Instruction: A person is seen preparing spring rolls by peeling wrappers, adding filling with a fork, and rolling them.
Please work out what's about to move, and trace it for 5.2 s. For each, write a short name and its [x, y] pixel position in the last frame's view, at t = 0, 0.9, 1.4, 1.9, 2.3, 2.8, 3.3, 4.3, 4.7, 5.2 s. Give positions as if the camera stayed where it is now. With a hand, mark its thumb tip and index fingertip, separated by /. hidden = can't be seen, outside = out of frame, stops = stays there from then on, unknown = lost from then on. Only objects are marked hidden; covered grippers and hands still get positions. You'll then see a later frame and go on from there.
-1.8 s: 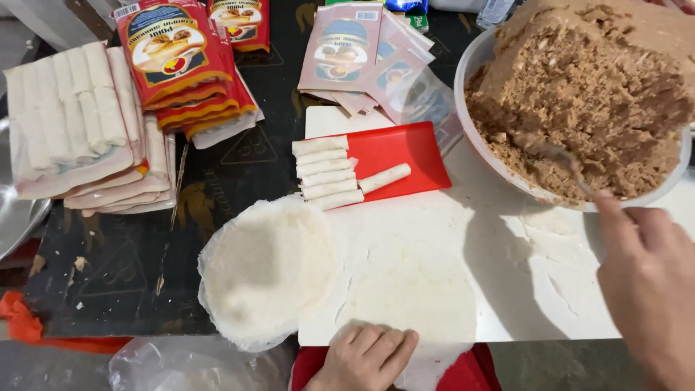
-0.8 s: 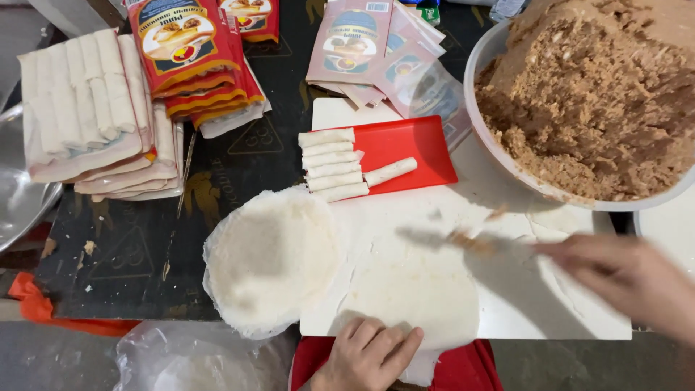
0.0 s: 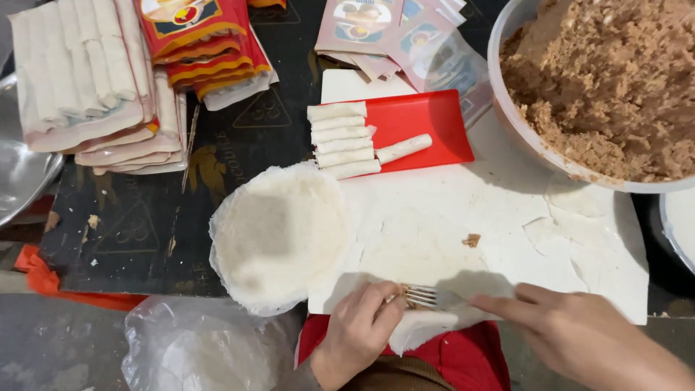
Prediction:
metal fork: [462, 301] [535, 235] [627, 174] stops
thin spring roll wrapper: [421, 277] [421, 277] [421, 277] [421, 277] [439, 266] [426, 274] [421, 266] [423, 267] [423, 255] [422, 243]
left hand: [399, 299]/[398, 298] [417, 322]/[412, 330] [412, 319]/[414, 327] [417, 324]/[416, 333] [410, 263]/[411, 264] [413, 303]/[418, 287] [377, 304]/[367, 291] [420, 299]/[420, 272] [414, 280]/[402, 270] [392, 251]/[403, 239]
right hand: [528, 325]/[471, 295] [582, 253]/[581, 280] [505, 241]/[484, 219] [657, 168]/[606, 147] [507, 270]/[492, 248] [437, 310]/[432, 286] [420, 307]/[396, 284] [434, 304]/[431, 281] [442, 290]/[442, 259] [449, 263]/[439, 237]

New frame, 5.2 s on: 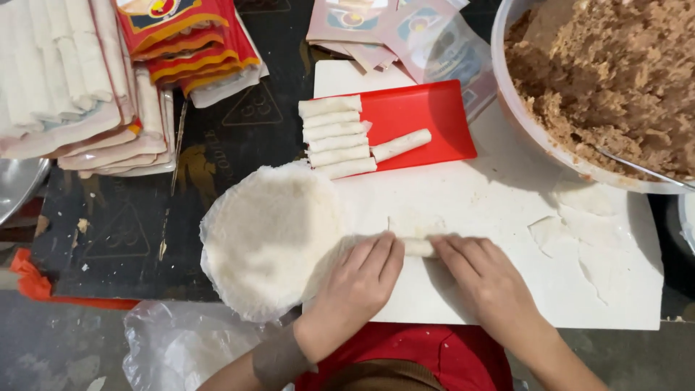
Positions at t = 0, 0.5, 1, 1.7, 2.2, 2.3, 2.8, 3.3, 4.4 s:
thin spring roll wrapper: [417, 243] [424, 217] [421, 173] [416, 121] [392, 146] [385, 145] stops
white spring roll: [401, 144] [401, 144] [401, 144] [406, 159] [403, 163] [395, 162] stops
stack of round wrappers: [275, 240] [275, 240] [275, 240] [275, 240] [275, 240] [275, 240] [297, 267] [429, 261] [406, 313]
left hand: [385, 252]/[397, 240] [418, 241]/[405, 195] [377, 190]/[371, 171] [379, 170]/[394, 156] [382, 185]/[392, 167] [397, 218]/[410, 200] [330, 357]/[366, 313] [381, 286]/[368, 234] [378, 304]/[383, 281]
right hand: [446, 263]/[435, 236] [418, 258]/[439, 193] [446, 187]/[442, 170] [437, 132]/[431, 118] [436, 158]/[403, 137] [412, 183]/[401, 129] [365, 274]/[366, 270] [404, 319]/[407, 279] [398, 300]/[396, 278]

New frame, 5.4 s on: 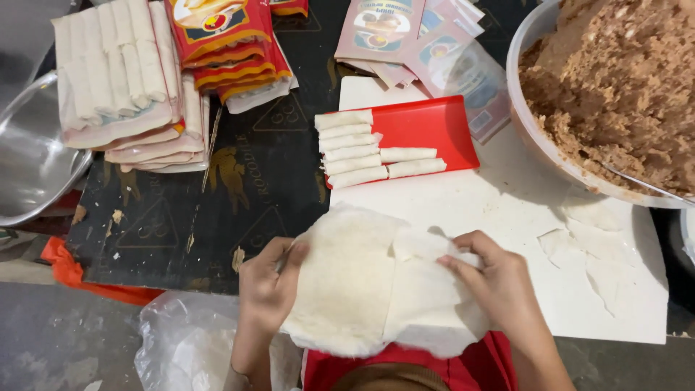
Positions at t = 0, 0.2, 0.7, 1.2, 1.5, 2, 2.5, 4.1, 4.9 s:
stack of round wrappers: [347, 282] [327, 274] [257, 228] stops
thin spring roll wrapper: [434, 291] [433, 283] [456, 278] [466, 302] [458, 286] [424, 269] [430, 269] [428, 288] [428, 288]
torn wrapper scrap: hidden hidden hidden hidden hidden [481, 273] [514, 255] [546, 235] [546, 235]
left hand: [305, 247]/[304, 256] [279, 240]/[280, 248] [253, 220]/[222, 208] [439, 297]/[447, 286] [453, 263]/[466, 237] [447, 313]/[455, 311] [477, 335]/[473, 284] [440, 315]/[446, 319] [435, 324]/[434, 327]
right hand: [444, 260]/[455, 255] [446, 258]/[453, 247] [485, 246]/[500, 218] [474, 331]/[482, 279] [491, 270]/[482, 261] [476, 323]/[466, 307] [516, 264]/[508, 236] [627, 289]/[657, 269] [429, 291]/[407, 235]

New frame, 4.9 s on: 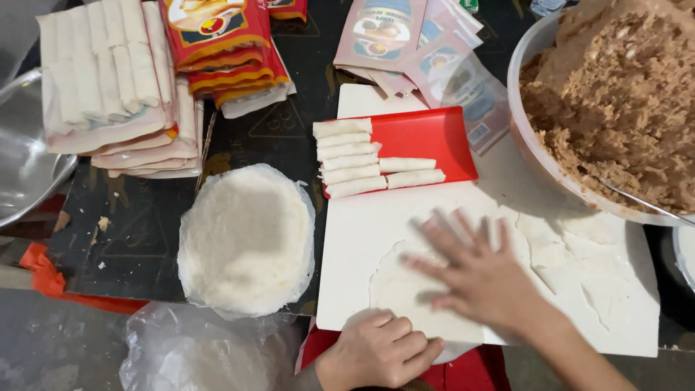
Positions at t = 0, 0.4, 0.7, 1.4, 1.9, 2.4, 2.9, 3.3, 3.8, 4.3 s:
metal fork: [643, 203] [643, 203] [643, 203] [627, 187] [616, 231] [507, 327] [460, 313] [478, 320] [482, 322] [635, 207]
thin spring roll wrapper: [426, 299] [426, 299] [426, 299] [426, 299] [426, 299] [426, 299] [426, 299] [426, 299] [426, 299] [441, 302]
portion of brown filling: hidden hidden hidden hidden [563, 197] [430, 314] [431, 319] [422, 314] [426, 314] hidden
left hand: [436, 337]/[435, 341] [434, 334]/[432, 342] [433, 330]/[441, 338] [430, 313]/[441, 328] [430, 324]/[441, 329] [411, 314]/[422, 317] [408, 320]/[408, 304] [417, 326]/[424, 330] [425, 335]/[430, 341] [432, 303]/[431, 305]
right hand: [428, 302]/[407, 246] [402, 302]/[379, 264] [660, 220]/outside [648, 219]/[620, 173] [634, 254]/[615, 233] [579, 372]/[524, 327] [530, 351]/[475, 309] [568, 358]/[495, 314] [553, 372]/[493, 321] [651, 293]/[677, 298]

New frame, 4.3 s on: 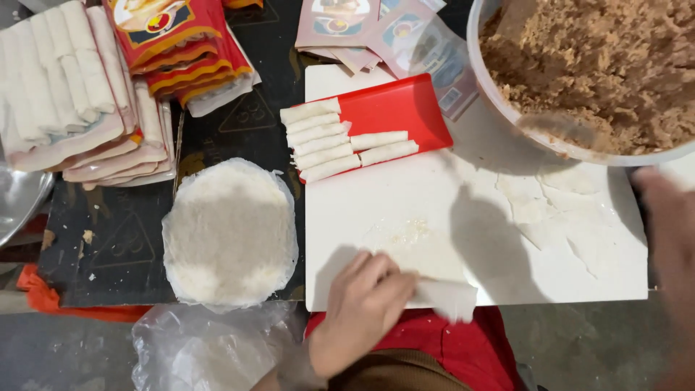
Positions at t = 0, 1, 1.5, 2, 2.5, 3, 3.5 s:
metal fork: [603, 154] [610, 137] stops
thin spring roll wrapper: [421, 274] [410, 256] [412, 255] [421, 256] [408, 252] [407, 246] [404, 224]
left hand: [413, 276]/[412, 278] [373, 283]/[372, 272] [401, 288]/[400, 273] [418, 286]/[417, 273] [405, 279]/[406, 263] [392, 262]/[388, 248] [379, 227]/[385, 216]
right hand: [629, 239]/[651, 240] [417, 288]/[391, 269] [421, 289]/[398, 266] [463, 286]/[453, 256] [430, 279]/[425, 261] [426, 267]/[423, 241] [433, 228]/[419, 207]

